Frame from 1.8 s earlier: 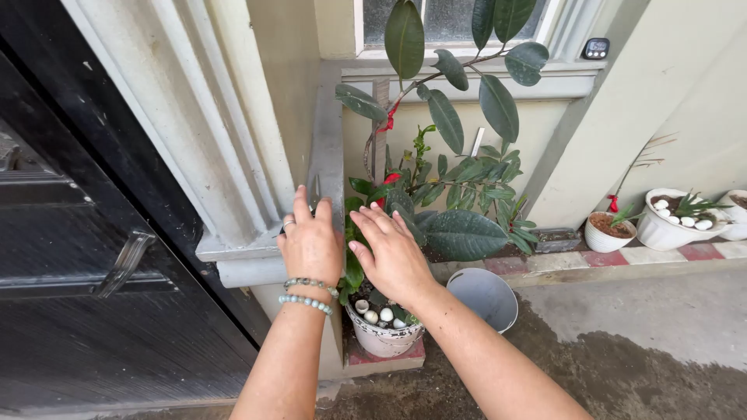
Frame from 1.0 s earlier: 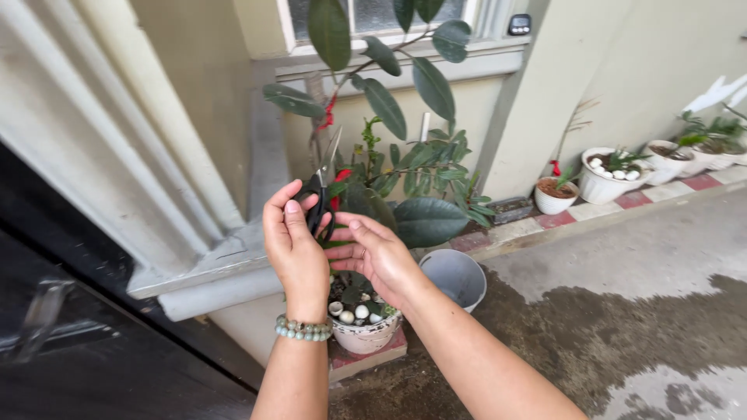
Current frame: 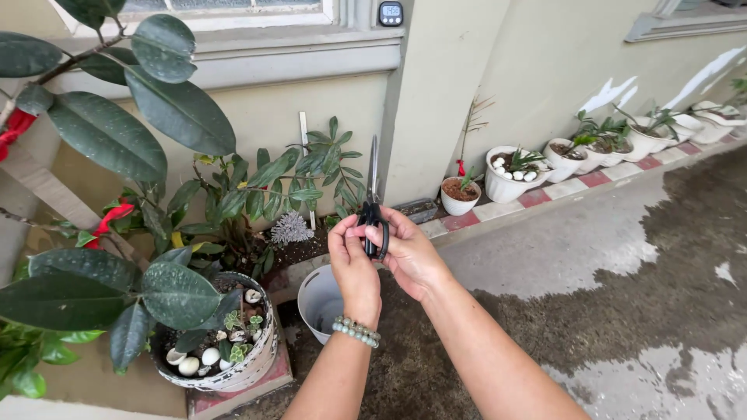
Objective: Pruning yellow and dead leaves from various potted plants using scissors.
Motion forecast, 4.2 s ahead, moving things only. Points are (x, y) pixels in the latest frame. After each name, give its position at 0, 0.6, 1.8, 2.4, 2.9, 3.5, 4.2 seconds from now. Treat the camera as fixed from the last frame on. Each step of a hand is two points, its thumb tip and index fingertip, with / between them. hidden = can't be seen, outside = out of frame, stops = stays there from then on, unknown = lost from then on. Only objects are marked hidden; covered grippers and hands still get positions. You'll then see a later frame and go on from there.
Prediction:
black-handled scissors: (371, 210) (343, 204) (203, 221) (214, 254) (231, 265) (226, 264) (222, 265)
yellow leaf sprig: (208, 247) (208, 247) (208, 247) (208, 247) (208, 247) (147, 201) (152, 197)
left hand: (350, 231)/(355, 220) (305, 220)/(305, 211) (154, 265)/(148, 261) (166, 269)/(157, 265) (175, 290)/(171, 301) (170, 303)/(167, 311) (183, 293)/(175, 299)
right hand: (372, 228)/(368, 211) (347, 223)/(344, 205) (210, 223)/(204, 226) (210, 254)/(205, 260) (241, 265)/(232, 269) (239, 268)/(227, 265) (231, 272)/(220, 263)

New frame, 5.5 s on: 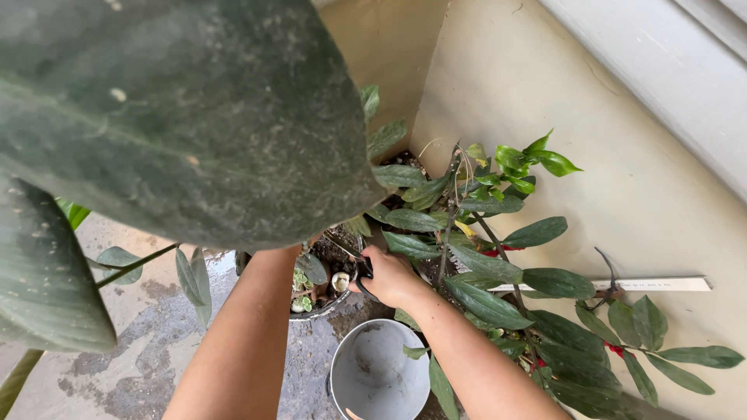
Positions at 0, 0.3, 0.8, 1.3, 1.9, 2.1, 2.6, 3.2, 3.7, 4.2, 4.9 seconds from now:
black-handled scissors: (360, 262) (353, 249) (350, 254) (347, 259) (350, 285) (348, 305) (341, 349) (300, 341) (254, 248) (234, 162) (260, 146)
yellow leaf sprig: hidden hidden hidden (343, 206) (330, 241) (325, 293) (338, 368) (312, 340) stops
left hand: (319, 212)/(305, 184) (321, 210)/(309, 186) (326, 214)/(317, 200) (324, 217)/(322, 211) (310, 270)/(303, 261) (306, 314)/(301, 306) (318, 368)/(324, 365) (220, 268)/(220, 253) (215, 167)/(177, 117) (200, 116)/(167, 98) (192, 119)/(193, 108)
right hand: (351, 287)/(367, 254) (340, 267)/(356, 238) (335, 243)/(344, 251) (339, 280)/(350, 261) (336, 296)/(346, 288) (334, 321)/(346, 311) (324, 365)/(339, 355) (278, 354)/(299, 330) (235, 247)/(253, 234) (228, 149)/(221, 154) (277, 178)/(275, 161)

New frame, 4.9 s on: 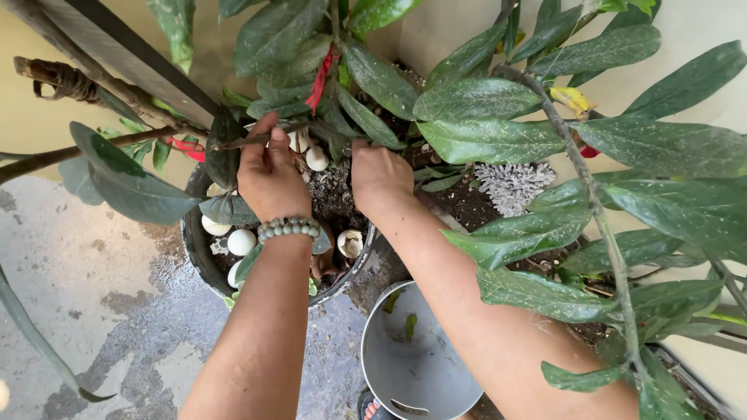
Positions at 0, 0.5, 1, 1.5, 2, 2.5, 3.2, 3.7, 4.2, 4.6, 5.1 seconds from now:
black-handled scissors: (347, 142) (325, 134) (320, 138) (325, 143) (323, 144) (345, 198) outside outside outside (710, 324) (699, 89)
dark withered leaf on a twig: (228, 146) (232, 137) (237, 138) (246, 142) (237, 146) (217, 241) outside outside outside stops
left hand: (279, 130)/(276, 117) (287, 131)/(282, 118) (296, 138)/(291, 121) (304, 146)/(299, 135) (306, 145)/(301, 133) (306, 209)/(305, 177) outside/(385, 419) outside/(400, 416) (361, 352)/(354, 328) (379, 183)/(369, 149) outside
right hand: (373, 176)/(365, 156) (348, 159)/(346, 147) (338, 157)/(336, 160) (344, 161)/(346, 155) (334, 160)/(334, 166) (345, 213)/(355, 210) outside/(468, 413) outside outside/(559, 399) (674, 366)/(725, 299) (669, 145)/(709, 71)

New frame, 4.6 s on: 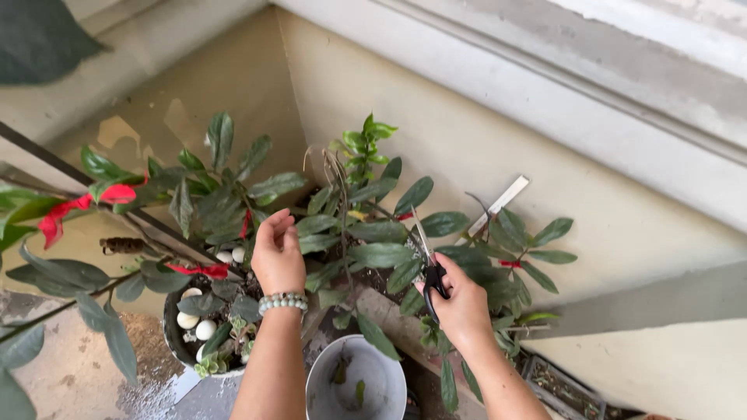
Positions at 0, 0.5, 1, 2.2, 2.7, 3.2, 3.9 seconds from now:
black-handled scissors: (431, 266) (408, 179) (415, 152) (361, 165) (372, 172) (378, 169) (411, 192)
yellow leaf with thin dry stem: hidden hidden (362, 115) (336, 188) (353, 185) (349, 188) (354, 194)
left hand: (290, 228)/(285, 215) (333, 125)/(323, 127) (356, 94)/(342, 96) (330, 154)/(337, 152) (349, 149)/(358, 150) (341, 146)/(351, 147) (332, 150)/(341, 139)
right hand: (420, 285)/(436, 256) (400, 200)/(413, 172) (410, 169)/(414, 144) (360, 144)/(350, 168) (370, 155)/(367, 167) (377, 156)/(372, 171) (414, 186)/(402, 199)

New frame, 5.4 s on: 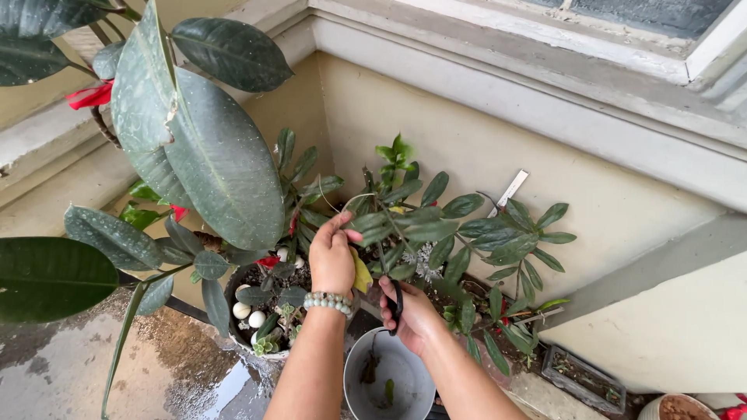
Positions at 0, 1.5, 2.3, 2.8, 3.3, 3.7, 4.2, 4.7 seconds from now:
black-handled scissors: (391, 294) (409, 407) (414, 383) (398, 281) hidden hidden hidden hidden
yellow leaf with thin dry stem: (361, 272) (383, 419) hidden hidden hidden hidden hidden hidden
left hand: (340, 231)/(351, 216) (366, 389)/(358, 384) (368, 339)/(360, 327) (300, 256)/(297, 235) (353, 202)/(359, 199) (358, 206)/(356, 205) (369, 200)/(369, 198) (358, 190)/(358, 191)
right hand: (385, 279)/(384, 289) (399, 410)/(402, 416) (399, 362)/(399, 366) (385, 282)/(387, 271) (386, 261)/(384, 249) (379, 246)/(374, 241) (375, 254)/(388, 232) (382, 248)/(386, 235)

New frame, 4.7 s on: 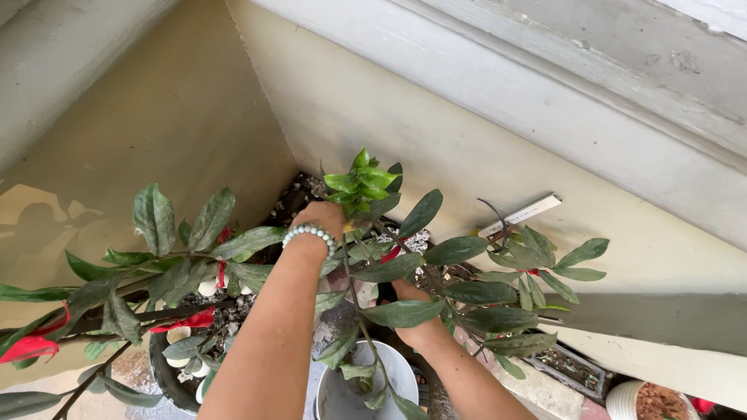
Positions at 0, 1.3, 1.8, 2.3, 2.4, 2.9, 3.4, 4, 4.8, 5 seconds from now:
black-handled scissors: hidden hidden hidden (364, 186) (365, 188) (364, 234) (378, 235) (397, 237) (448, 316) (457, 346)
yellow leaf with brown tip: (349, 228) hidden hidden hidden hidden (360, 149) (358, 150) (354, 131) (368, 173) (406, 219)
left hand: (337, 220)/(337, 218) (342, 171)/(342, 168) (344, 171)/(341, 168) (330, 163)/(328, 157) (330, 168)/(327, 160) (336, 173)/(333, 165) (336, 163)/(330, 163) (351, 158)/(344, 153) (360, 180)/(336, 173) (392, 221)/(365, 208)
right hand: (378, 304)/(380, 282) (375, 230)/(377, 219) (367, 229)/(370, 214) (350, 222)/(353, 219) (357, 217)/(357, 215) (362, 227)/(360, 212) (356, 229)/(362, 224) (390, 245)/(399, 217) (431, 332)/(454, 300) (437, 364)/(462, 325)

